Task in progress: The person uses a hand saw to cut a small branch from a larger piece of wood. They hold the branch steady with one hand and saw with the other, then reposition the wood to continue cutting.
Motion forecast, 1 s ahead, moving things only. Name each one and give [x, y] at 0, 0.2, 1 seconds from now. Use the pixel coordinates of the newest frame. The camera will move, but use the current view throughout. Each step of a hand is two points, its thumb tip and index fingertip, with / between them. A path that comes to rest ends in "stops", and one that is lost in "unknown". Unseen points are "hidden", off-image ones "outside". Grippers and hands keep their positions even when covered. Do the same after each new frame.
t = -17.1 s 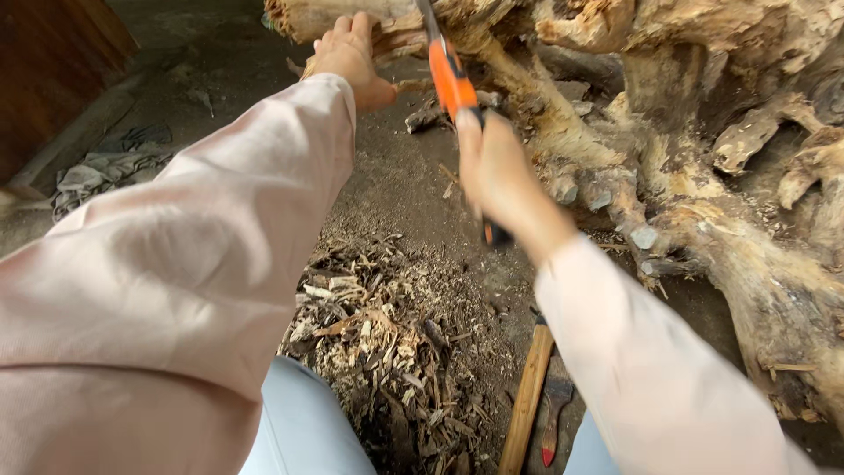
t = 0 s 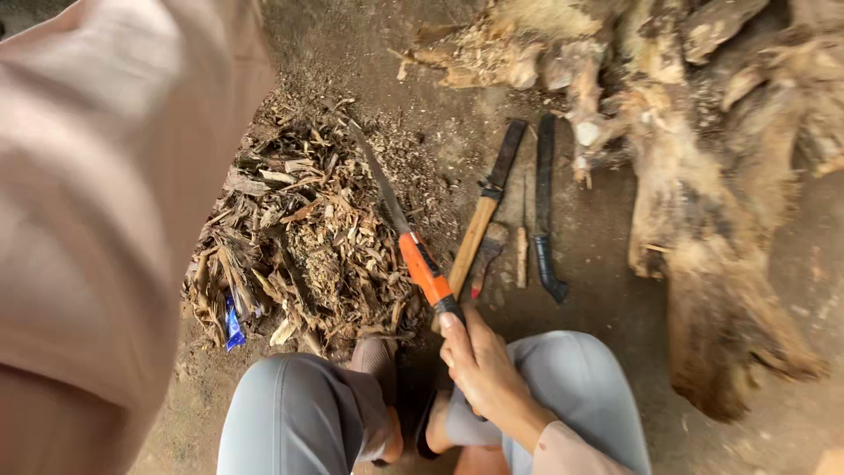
orange and black hand saw: [430, 280] [496, 291] outside
right hand: [447, 315]/[445, 332] [512, 334]/[513, 364] [355, 42]/[328, 135]

